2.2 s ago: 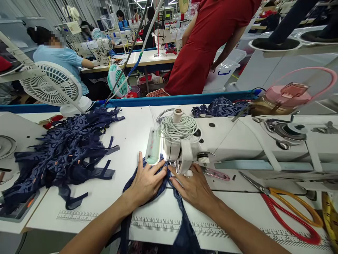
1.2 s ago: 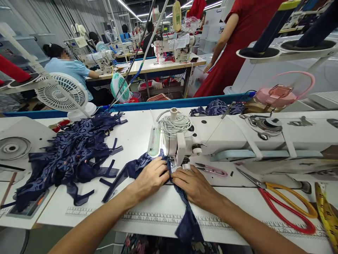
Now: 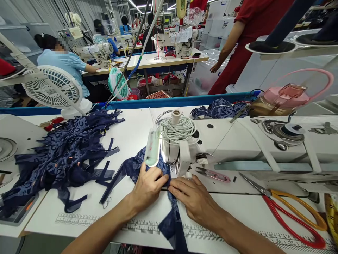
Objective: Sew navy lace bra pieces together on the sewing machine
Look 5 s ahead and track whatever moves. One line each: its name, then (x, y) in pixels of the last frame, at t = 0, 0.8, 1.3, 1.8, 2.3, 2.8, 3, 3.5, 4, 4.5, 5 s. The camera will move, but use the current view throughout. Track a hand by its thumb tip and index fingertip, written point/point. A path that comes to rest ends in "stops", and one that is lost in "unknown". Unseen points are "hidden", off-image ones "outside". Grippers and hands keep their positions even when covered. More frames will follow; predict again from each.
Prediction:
navy lace bra: (166, 175) (164, 173) (168, 177) (166, 176) (164, 171) (165, 170) (165, 171) (165, 171) (161, 169) (160, 165) (159, 168)
left hand: (157, 176)/(168, 176) (163, 186)/(171, 182) (159, 173)/(169, 171) (157, 174)/(163, 173) (157, 175)/(166, 175) (159, 180)/(169, 179) (159, 177)/(169, 175) (162, 174)/(169, 175) (163, 177)/(169, 177) (164, 175)/(171, 170) (160, 178)/(167, 177)
right hand: (185, 194)/(168, 190) (184, 198)/(169, 196) (182, 191)/(172, 185) (179, 197)/(188, 204) (188, 194)/(169, 186) (186, 199)/(167, 192) (186, 197)/(168, 189) (187, 196)/(167, 186) (185, 199)/(166, 188) (186, 193)/(167, 182) (182, 197)/(166, 186)

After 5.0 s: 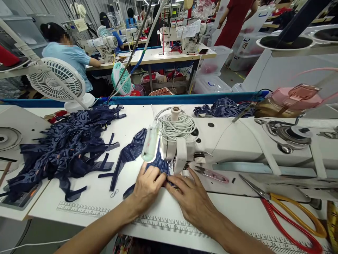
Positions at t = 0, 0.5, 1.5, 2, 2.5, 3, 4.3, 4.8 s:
navy lace bra: (157, 164) (158, 163) (155, 161) (138, 152) (135, 148) (134, 152) (147, 196) (146, 182)
left hand: (158, 174)/(165, 174) (160, 174)/(168, 171) (162, 178)/(171, 174) (153, 176)/(166, 175) (154, 164)/(163, 162) (133, 172)/(146, 170) (165, 180)/(164, 161) (164, 172)/(165, 155)
right hand: (179, 194)/(163, 182) (178, 192)/(165, 181) (183, 182)/(171, 178) (183, 180)/(169, 171) (182, 175)/(170, 169) (175, 181)/(161, 175) (169, 196)/(165, 187) (171, 192)/(163, 182)

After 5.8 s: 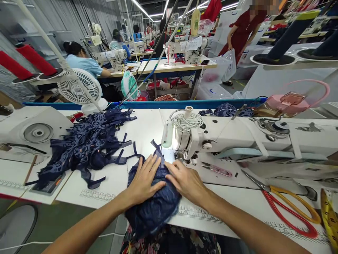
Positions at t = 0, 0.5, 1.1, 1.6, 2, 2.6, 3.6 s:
navy lace bra: (153, 199) (157, 200) (152, 164) (150, 163) (149, 159) (157, 155) (156, 146)
left hand: (162, 180)/(161, 158) (167, 238)/(167, 228) (164, 184)/(166, 175) (169, 181)/(174, 171) (173, 177)/(171, 158) (171, 171)/(176, 167) (168, 167)/(175, 162)
right hand: (171, 174)/(168, 171) (147, 138)/(137, 137) (174, 192)/(167, 185) (174, 160)/(169, 157) (180, 180)/(179, 178) (176, 194)/(172, 182) (178, 180)/(175, 171)

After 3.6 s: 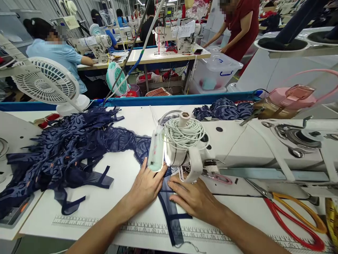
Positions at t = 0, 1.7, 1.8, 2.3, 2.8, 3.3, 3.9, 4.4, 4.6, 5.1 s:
navy lace bra: (145, 154) outside outside (163, 223) (162, 219) (161, 219) (159, 227) (165, 223) (164, 222) (160, 222)
red and yellow handled scissors: (281, 207) (281, 207) (281, 207) (281, 207) (281, 207) (281, 207) (281, 207) (281, 207) (281, 207) (295, 219)
right hand: (172, 196)/(168, 184) outside unknown

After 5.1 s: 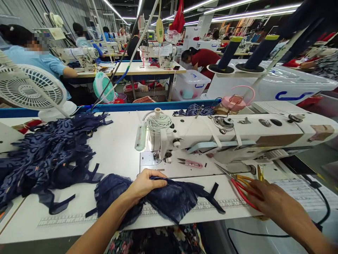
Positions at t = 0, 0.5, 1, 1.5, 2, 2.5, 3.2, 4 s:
navy lace bra: (148, 199) (148, 199) (145, 198) (146, 198) (144, 199) (144, 199) (145, 201) (162, 198)
red and yellow handled scissors: (242, 184) (203, 192) (190, 187) (188, 186) (178, 184) (173, 183) (171, 183) (183, 186)
left hand: (170, 182)/(168, 179) (169, 185)/(167, 182) (167, 183)/(166, 181) (167, 183)/(166, 182) (167, 186)/(166, 186) (168, 187)/(166, 188) (168, 188)/(167, 189) (137, 187)/(141, 168)
right hand: (250, 188)/(251, 194) (193, 194)/(199, 187) (184, 195)/(191, 186) (184, 193)/(200, 192) (180, 191)/(194, 192) (176, 196)/(187, 188) (175, 193)/(182, 181) (195, 179)/(192, 180)

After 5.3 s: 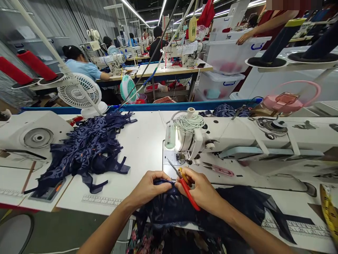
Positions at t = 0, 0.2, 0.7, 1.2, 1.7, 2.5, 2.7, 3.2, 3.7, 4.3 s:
navy lace bra: (198, 215) (198, 216) (200, 215) (199, 216) (200, 219) (181, 209) (170, 205) (182, 213) (184, 226) outside
red and yellow handled scissors: (184, 182) (194, 184) (202, 193) (200, 195) (200, 197) (238, 198) (305, 212) (303, 206) stops
left hand: (172, 185)/(172, 185) (172, 185)/(171, 185) (174, 187)/(172, 187) (174, 188)/(172, 188) (177, 193)/(176, 193) (165, 185)/(164, 188) (145, 186)/(141, 187) (162, 234)/(164, 218) (141, 225)/(143, 221) (132, 236)/(127, 240)
right hand: (178, 182)/(187, 185) (187, 189)/(194, 184) (193, 199)/(203, 191) (192, 204)/(206, 196) (192, 202)/(207, 203) (227, 202)/(237, 204) (298, 208)/(311, 213) (213, 217)/(200, 191) outside/(217, 242) outside

